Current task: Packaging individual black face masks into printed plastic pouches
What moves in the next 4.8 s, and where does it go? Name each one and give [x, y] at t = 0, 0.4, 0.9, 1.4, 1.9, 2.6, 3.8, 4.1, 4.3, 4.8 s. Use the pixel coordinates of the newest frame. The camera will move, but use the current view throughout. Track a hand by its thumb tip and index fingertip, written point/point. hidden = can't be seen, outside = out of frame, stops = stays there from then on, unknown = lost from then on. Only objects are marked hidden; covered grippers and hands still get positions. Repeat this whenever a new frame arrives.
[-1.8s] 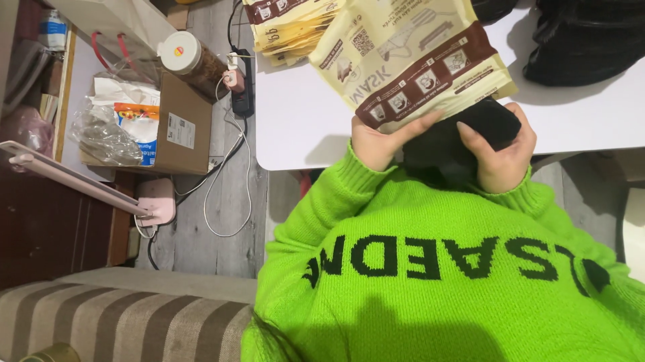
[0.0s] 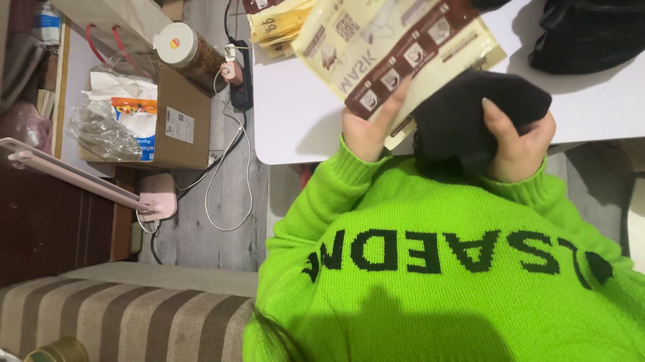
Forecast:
cream and brown printed mask pouch: [398, 42] [392, 45] [394, 41] [377, 37] [372, 34] [402, 37] [402, 37] [405, 38] [404, 40] [398, 47]
bunch of black face masks: [474, 121] [474, 118] [480, 114] [467, 116] [462, 120] [458, 126] [455, 129] [455, 125] [457, 126] [472, 116]
left hand: [405, 98]/[393, 72] [411, 98]/[394, 74] [409, 114]/[394, 82] [398, 102]/[351, 68] [394, 98]/[305, 61] [410, 113]/[399, 73] [399, 106]/[401, 82] [397, 104]/[398, 82] [402, 107]/[402, 85] [401, 108]/[403, 86]
right hand: [486, 107]/[502, 90] [486, 102]/[502, 90] [495, 101]/[514, 88] [495, 104]/[483, 86] [488, 108]/[469, 91] [487, 116]/[472, 103] [475, 117]/[476, 105] [476, 113]/[475, 104] [477, 110]/[476, 103] [495, 98]/[496, 92]

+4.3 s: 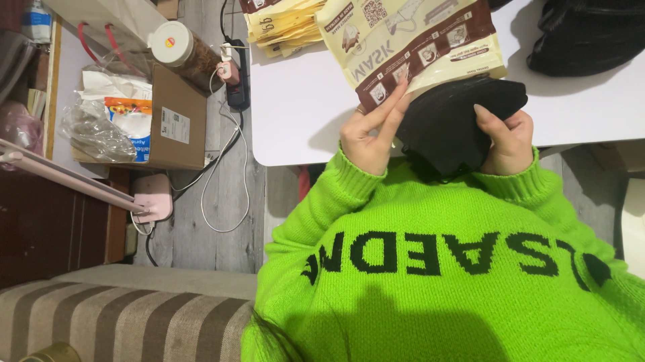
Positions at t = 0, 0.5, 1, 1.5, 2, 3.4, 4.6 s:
cream and brown printed mask pouch: [407, 38] [401, 45] [424, 46] [444, 60] [405, 51] [397, 62] [397, 62]
bunch of black face masks: [458, 125] [473, 115] [473, 118] [477, 119] [469, 121] [487, 110] [461, 126]
left hand: [404, 106]/[404, 84] [403, 107]/[405, 85] [422, 117]/[423, 96] [441, 124]/[436, 110] [425, 117]/[423, 98] [389, 97]/[356, 56] [440, 132]/[425, 84]
right hand: [478, 109]/[477, 102] [497, 97]/[498, 91] [494, 99]/[497, 87] [500, 101]/[499, 84] [494, 102]/[491, 86] [518, 92]/[516, 74] [492, 117]/[527, 63]

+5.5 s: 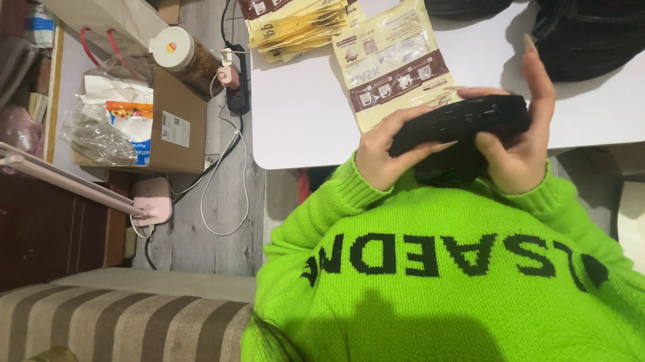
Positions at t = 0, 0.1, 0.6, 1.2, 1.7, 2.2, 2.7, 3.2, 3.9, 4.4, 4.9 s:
cream and brown printed mask pouch: [395, 66] [395, 66] [398, 69] [396, 64] [406, 59] [423, 60] [423, 52] [431, 44] [439, 49] [425, 67] [412, 70]
bunch of black face masks: [459, 131] [459, 130] [499, 119] [484, 118] [465, 130] [460, 139] [473, 128] [472, 135] [486, 136] [475, 146] [466, 139]
left hand: [433, 145]/[427, 107] [432, 146]/[427, 107] [395, 111]/[390, 78] [398, 115]/[407, 90] [403, 106]/[411, 97] [401, 118]/[411, 104] [408, 121]/[409, 107] [432, 114]/[432, 105] [447, 126]/[453, 118] [413, 114]/[397, 71] [429, 121]/[403, 82]
right hand: [478, 134]/[522, 63] [464, 140]/[493, 85] [517, 105]/[525, 81] [507, 101]/[506, 78] [468, 125]/[468, 107] [466, 138]/[465, 116] [486, 110]/[502, 96] [475, 118]/[489, 107] [495, 119]/[530, 91] [485, 136]/[514, 115] [496, 121]/[502, 106]

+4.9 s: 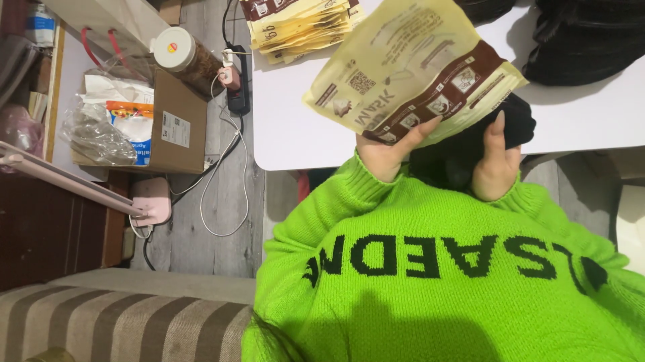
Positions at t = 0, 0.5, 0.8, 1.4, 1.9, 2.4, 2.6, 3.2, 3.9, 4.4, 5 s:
cream and brown printed mask pouch: [415, 74] [398, 76] [413, 84] [421, 90] [427, 95] [446, 95] [443, 107] [444, 149] [416, 101] [483, 90] [445, 134]
bunch of black face masks: [468, 143] [450, 139] [445, 130] [443, 122] [437, 117] [444, 109] [439, 119] [426, 151] [396, 117] [470, 108] [451, 139]
left hand: [432, 125]/[406, 87] [425, 130]/[399, 88] [423, 136]/[406, 89] [433, 148]/[431, 113] [404, 102]/[450, 99] [399, 126]/[391, 92] [379, 142]/[387, 103] [415, 168]/[421, 131] [377, 125]/[370, 95] [411, 138]/[421, 99] [479, 140]/[490, 134]
right hand: [498, 126]/[504, 110] [469, 129]/[471, 96] [465, 130]/[466, 121] [468, 135]/[473, 120] [462, 130]/[465, 127] [469, 118]/[477, 98] [463, 124]/[476, 90] [444, 142]/[458, 148] [518, 126]/[525, 90] [556, 95]/[519, 87] [510, 130]/[483, 137]

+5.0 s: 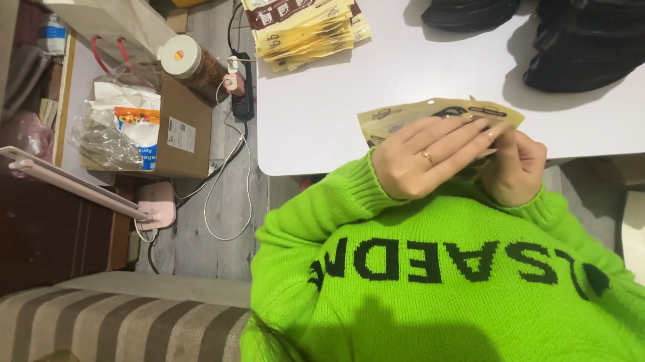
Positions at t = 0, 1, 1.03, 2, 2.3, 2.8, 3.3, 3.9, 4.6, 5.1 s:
cream and brown printed mask pouch: [445, 137] [454, 142] [454, 141] [451, 145] [448, 147] [449, 149] [451, 154] stops
bunch of black face masks: [451, 141] [449, 162] [449, 161] [444, 165] [440, 165] [441, 168] [442, 170] hidden hidden hidden
left hand: [478, 142]/[489, 136] [456, 135]/[453, 122] [455, 136]/[452, 125] [408, 129]/[413, 116] [401, 126]/[414, 118] [419, 127]/[429, 124] [423, 130]/[433, 129] [435, 128]/[445, 128] [442, 136]/[447, 130] [432, 137]/[440, 134]
right hand: [510, 132]/[483, 139] [504, 123]/[481, 115] [504, 124]/[482, 115] [512, 119]/[494, 114] [504, 119]/[507, 111] [494, 126]/[498, 120] [506, 130]/[480, 126] [473, 141]/[475, 128] [495, 137]/[475, 135] [474, 135]/[470, 135]

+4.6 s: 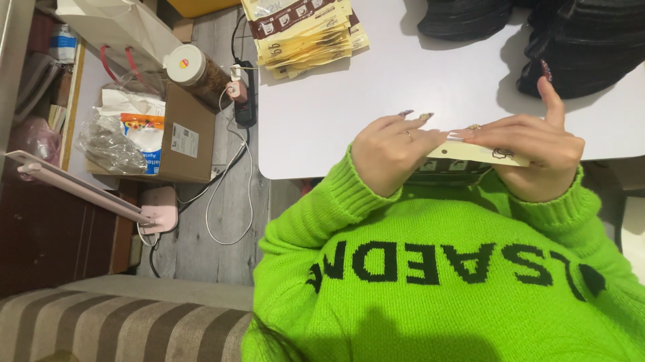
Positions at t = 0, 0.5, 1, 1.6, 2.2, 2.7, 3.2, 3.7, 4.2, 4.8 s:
left hand: [439, 140]/[443, 135] [429, 141]/[437, 139] [427, 149]/[432, 136] [417, 146]/[424, 142] [417, 146]/[424, 143] [420, 147]/[425, 142] [416, 144]/[425, 141] [403, 149]/[414, 123] [404, 142]/[420, 138] [404, 142]/[420, 138]
right hand: [491, 141]/[471, 139] [471, 139]/[466, 139] [475, 134]/[466, 141] [466, 143]/[468, 141] [467, 144]/[468, 141] [465, 146]/[468, 141] [468, 142]/[469, 139] [485, 133]/[480, 136] [495, 134]/[486, 136] [491, 158]/[496, 135]

